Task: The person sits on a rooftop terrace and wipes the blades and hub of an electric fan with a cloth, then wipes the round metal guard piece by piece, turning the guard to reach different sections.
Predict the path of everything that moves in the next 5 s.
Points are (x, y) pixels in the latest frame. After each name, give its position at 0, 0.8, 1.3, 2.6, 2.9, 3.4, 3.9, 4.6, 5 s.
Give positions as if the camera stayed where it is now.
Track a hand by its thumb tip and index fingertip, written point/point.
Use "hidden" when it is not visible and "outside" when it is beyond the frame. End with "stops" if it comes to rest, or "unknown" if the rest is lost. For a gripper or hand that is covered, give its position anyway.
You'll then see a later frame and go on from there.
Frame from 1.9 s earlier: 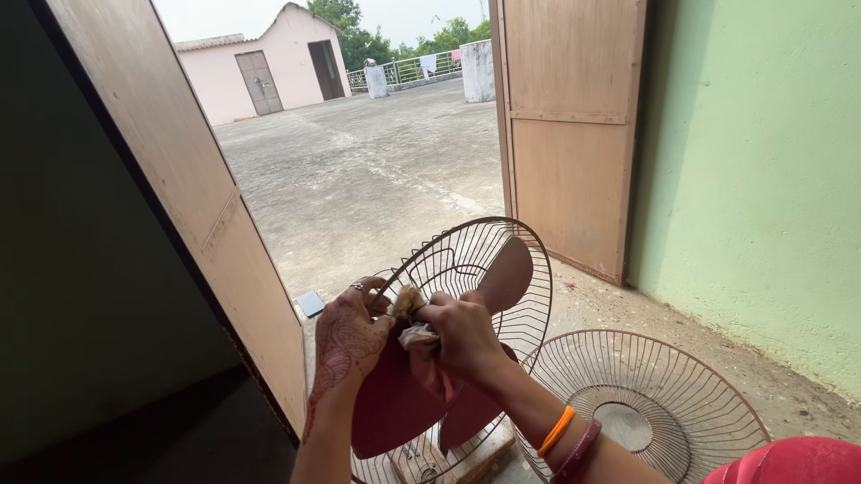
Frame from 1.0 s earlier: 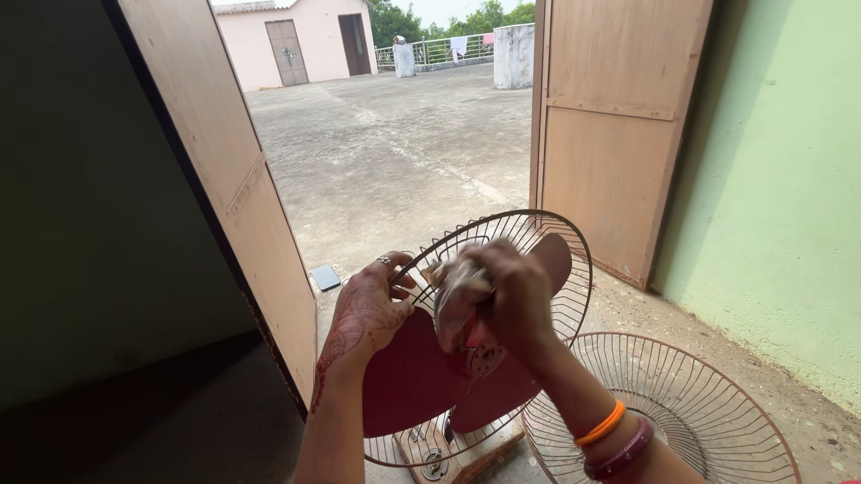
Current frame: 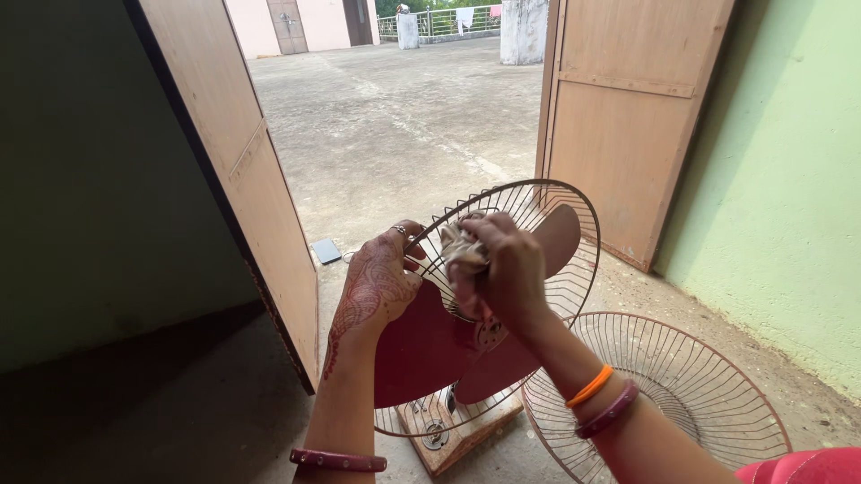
crumpled beige cloth: (464, 258) (585, 227) (523, 245) (543, 217) (462, 246) (483, 243) (460, 282) (459, 283) (490, 234)
electric fan with maroon blades: (474, 316) (485, 310) (479, 311) (484, 294) (480, 298) (483, 304) (482, 308) (477, 308) (468, 298)
left hand: (419, 278)/(424, 229) (425, 264)/(418, 229) (450, 287)/(414, 227) (436, 276)/(427, 229) (428, 281)/(423, 228) (436, 282)/(432, 229) (418, 276)/(412, 222) (410, 270)/(399, 219) (416, 256)/(412, 193)
right hand: (457, 250)/(466, 226) (600, 211)/(622, 199) (540, 229)/(552, 220) (548, 192)/(568, 190) (451, 253)/(465, 235) (490, 220)/(497, 207) (471, 280)/(468, 262) (459, 272)/(461, 262) (492, 215)/(501, 200)

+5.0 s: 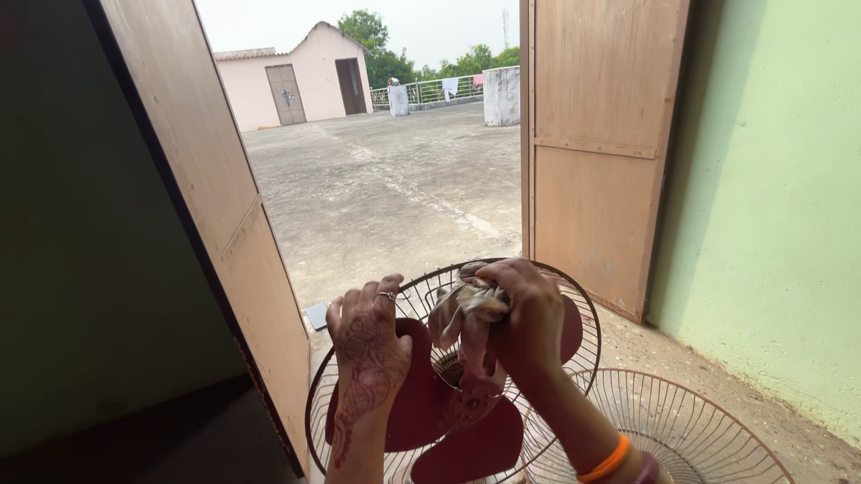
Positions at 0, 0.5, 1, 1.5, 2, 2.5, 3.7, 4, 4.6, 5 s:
crumpled beige cloth: (471, 312) (425, 377) (437, 321) (503, 279) (441, 330) (534, 293) (515, 300) (446, 336) (456, 334) (461, 344)
left hand: (402, 336)/(396, 277) (408, 337)/(393, 285) (422, 326)/(410, 285) (397, 334)/(414, 286) (432, 320)/(421, 294) (412, 336)/(420, 290) (436, 332)/(425, 261) (405, 303)/(415, 259) (440, 319)/(413, 272) (426, 311)/(420, 268)
right hand: (471, 294)/(479, 280) (419, 355)/(415, 341) (427, 298)/(431, 265) (499, 259)/(519, 238) (428, 307)/(438, 284) (537, 256)/(547, 247) (516, 262)/(526, 251) (458, 326)/(460, 307) (463, 323)/(478, 311) (455, 335)/(464, 318)

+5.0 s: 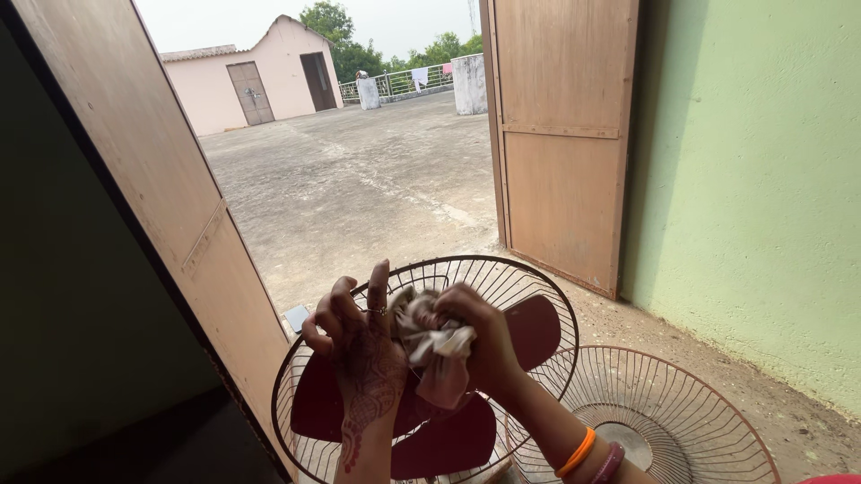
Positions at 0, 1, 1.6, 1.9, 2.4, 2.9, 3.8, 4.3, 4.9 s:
crumpled beige cloth: (430, 336) (497, 289) (442, 328) (405, 370) (409, 371) (412, 349) (497, 334) (494, 320) (473, 319)
left hand: (395, 306)/(384, 263) (387, 344)/(380, 266) (382, 329)/(384, 265) (375, 330)/(378, 265) (390, 331)/(335, 278) (386, 343)/(334, 288) (420, 319)/(371, 259) (411, 343)/(379, 263) (403, 333)/(404, 313)
right hand: (424, 328)/(432, 310) (506, 272)/(524, 264) (439, 313)/(450, 296) (405, 357)/(402, 336) (402, 358)/(406, 341) (415, 333)/(402, 322) (497, 312)/(518, 304) (494, 305)/(508, 296) (468, 306)/(484, 292)

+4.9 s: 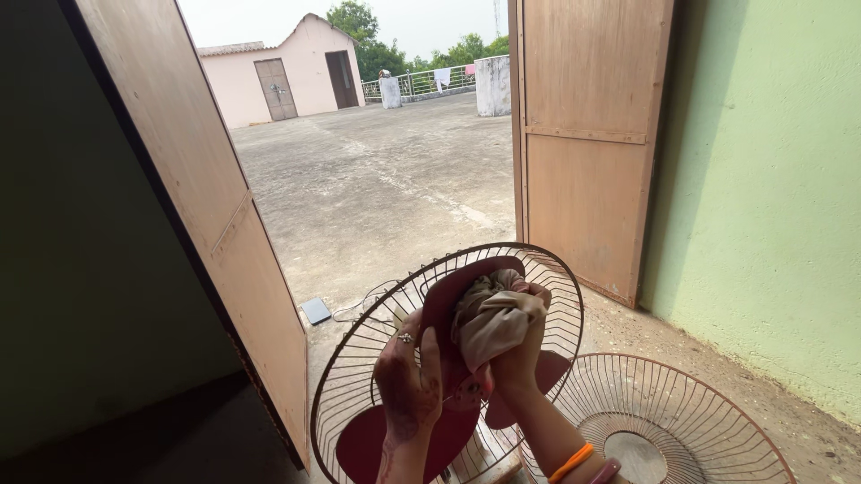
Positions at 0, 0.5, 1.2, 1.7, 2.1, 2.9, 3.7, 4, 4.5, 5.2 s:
crumpled beige cloth: (492, 317) (433, 342) (436, 323) (402, 422) (449, 350) (449, 325) (458, 327) (412, 388) (390, 352) (425, 368)
left hand: (424, 328)/(425, 308) (403, 309)/(402, 304) (392, 316)/(405, 346) (373, 304)/(386, 339) (376, 306)/(385, 337) (338, 334)/(345, 316) (378, 312)/(393, 299) (375, 318)/(385, 310) (376, 322)/(394, 310) (393, 315)/(405, 304)
right hand: (488, 305)/(505, 291) (431, 355)/(437, 311) (426, 326)/(444, 282) (400, 423)/(404, 388) (437, 358)/(455, 323) (446, 316)/(454, 292) (451, 341)/(460, 306) (415, 399)/(404, 366) (376, 372)/(388, 327) (420, 386)/(431, 339)

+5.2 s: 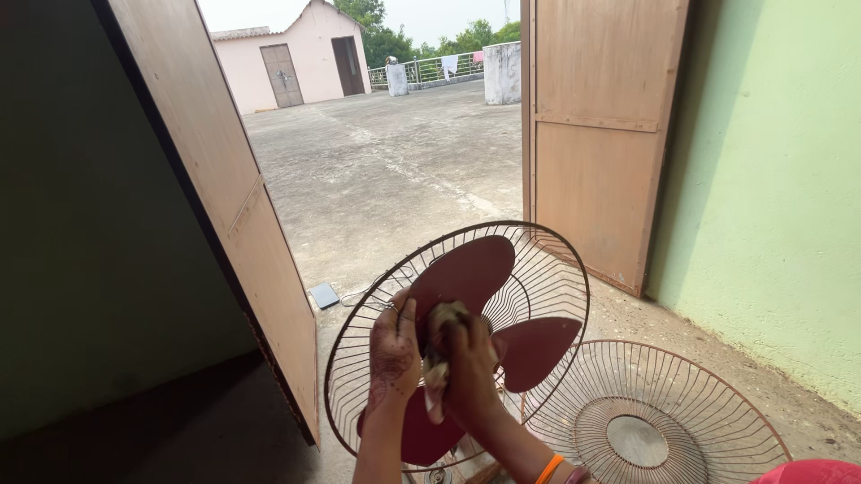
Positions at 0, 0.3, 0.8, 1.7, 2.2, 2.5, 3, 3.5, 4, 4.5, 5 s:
crumpled beige cloth: (440, 352) (447, 330) (466, 332) (396, 341) (471, 306) (401, 366) (461, 323) (394, 388) (493, 293) (552, 258) (433, 360)
left hand: (410, 300)/(421, 291) (411, 312)/(422, 303) (386, 312)/(392, 304) (385, 319)/(397, 302) (384, 320)/(394, 312) (381, 320)/(385, 309) (376, 322)/(387, 313) (371, 322)/(386, 315) (346, 392)/(349, 424) (382, 341)/(358, 349) (407, 317)/(412, 308)
right hand: (435, 370)/(447, 324) (431, 346)/(447, 312) (456, 348)/(471, 310) (397, 352)/(403, 317) (465, 309)/(486, 281) (400, 378)/(402, 338) (459, 315)/(472, 286) (393, 407)/(388, 362) (479, 282)/(513, 261) (535, 250)/(578, 235) (435, 370)/(432, 342)

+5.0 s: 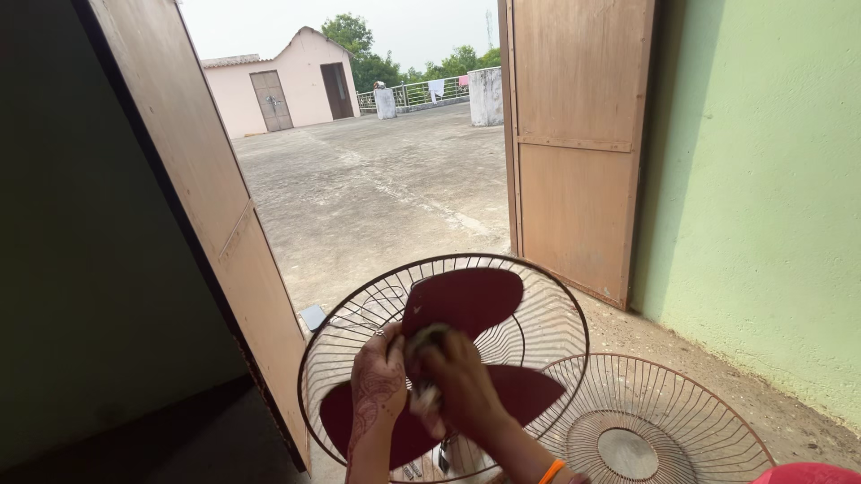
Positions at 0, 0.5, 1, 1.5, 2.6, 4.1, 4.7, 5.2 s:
crumpled beige cloth: (424, 374) (461, 300) (446, 323) (408, 383) (471, 294) (416, 327) (504, 300) (516, 289)
left hand: (398, 332)/(403, 323) (395, 341)/(399, 319) (387, 354)/(390, 333) (386, 355)/(393, 331) (390, 351)/(393, 330) (387, 370)/(389, 361) (372, 367)/(362, 361) (331, 375)/(316, 391)
right hand: (426, 384)/(423, 356) (446, 310)/(472, 275) (445, 326)/(456, 289) (397, 394)/(409, 348) (464, 296)/(482, 263) (418, 325)/(427, 297) (502, 281)/(520, 266) (512, 269)/(538, 257)

